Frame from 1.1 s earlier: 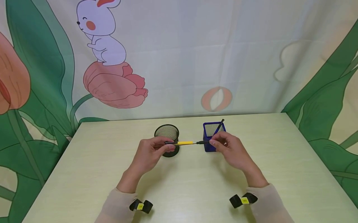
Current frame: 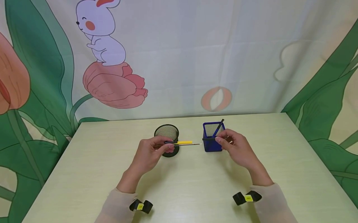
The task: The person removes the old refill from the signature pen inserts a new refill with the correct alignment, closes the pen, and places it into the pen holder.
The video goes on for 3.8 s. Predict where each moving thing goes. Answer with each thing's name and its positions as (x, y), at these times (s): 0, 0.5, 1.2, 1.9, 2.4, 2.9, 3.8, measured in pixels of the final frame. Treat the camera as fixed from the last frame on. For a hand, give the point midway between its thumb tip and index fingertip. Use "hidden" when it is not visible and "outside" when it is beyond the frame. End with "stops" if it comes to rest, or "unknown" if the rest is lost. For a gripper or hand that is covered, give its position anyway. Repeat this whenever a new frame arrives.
yellow pen barrel with black end: (179, 142) (180, 143) (185, 150) (187, 154) (186, 156) (187, 158) (186, 159)
black pen grip section: (210, 139) (209, 138) (208, 139) (206, 142) (207, 141) (207, 141) (208, 153)
thin pen refill: (189, 144) (189, 146) (193, 152) (194, 156) (194, 159) (194, 160) (195, 168)
left hand: (169, 141) (170, 142) (176, 148) (178, 152) (179, 153) stops
right hand: (208, 136) (208, 136) (207, 137) (205, 139) (206, 138) (206, 138) (205, 148)

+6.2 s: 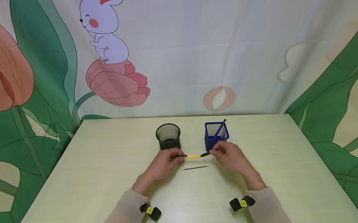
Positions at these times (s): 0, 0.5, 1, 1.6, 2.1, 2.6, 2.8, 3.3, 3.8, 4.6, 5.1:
yellow pen barrel with black end: (189, 157) (188, 151) stops
black pen grip section: (208, 154) (210, 150) (210, 150) (210, 151) (209, 154) (207, 158) (207, 158) (207, 159) stops
right hand: (204, 148) (207, 145) (208, 145) (208, 146) (206, 149) (204, 151) (204, 151) (204, 152) (205, 154) stops

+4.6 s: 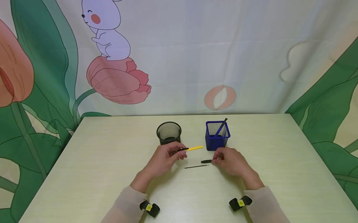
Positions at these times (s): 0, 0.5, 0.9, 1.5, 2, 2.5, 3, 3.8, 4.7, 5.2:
yellow pen barrel with black end: (190, 149) (190, 149) (191, 148) (190, 148) (190, 148) (191, 150) (191, 152) (187, 156) stops
left hand: (181, 147) (181, 148) (182, 147) (181, 147) (181, 147) (183, 149) (182, 151) (178, 154) (181, 154) (180, 154)
right hand: (206, 156) (206, 155) (207, 155) (209, 157) (208, 156) (208, 157) (208, 155) (201, 147) (190, 132) (186, 130)

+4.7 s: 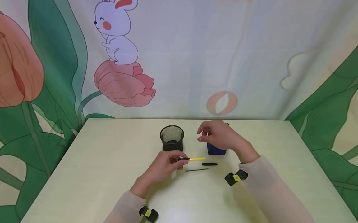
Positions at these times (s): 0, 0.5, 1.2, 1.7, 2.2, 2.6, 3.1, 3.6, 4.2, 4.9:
right hand: (193, 135) (188, 133) (181, 131) (172, 133) (168, 135) (167, 136) (166, 136) (167, 138) (166, 136) (166, 132)

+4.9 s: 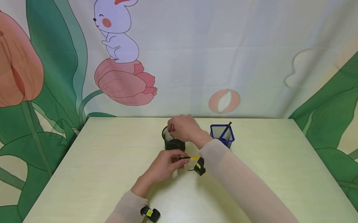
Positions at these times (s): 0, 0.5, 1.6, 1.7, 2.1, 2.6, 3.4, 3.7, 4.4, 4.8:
thin pen refill: (171, 134) (171, 134) (172, 131) (172, 130) (175, 129) (181, 130) (193, 133) (195, 135) (205, 145) (211, 147)
right hand: (167, 130) (167, 128) (169, 125) (169, 125) (174, 124) (180, 125) (195, 129) (198, 131) (208, 140) (213, 142)

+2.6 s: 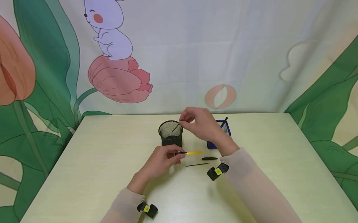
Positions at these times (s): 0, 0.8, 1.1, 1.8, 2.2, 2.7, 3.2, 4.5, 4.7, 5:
thin pen refill: (177, 126) (189, 129) (192, 131) (202, 141) (207, 143) (212, 146) (217, 144) (212, 149) (209, 150) (207, 151)
right hand: (176, 122) (191, 126) (194, 128) (204, 136) (209, 138) (213, 139) (218, 138) (211, 146) (209, 147) (205, 148)

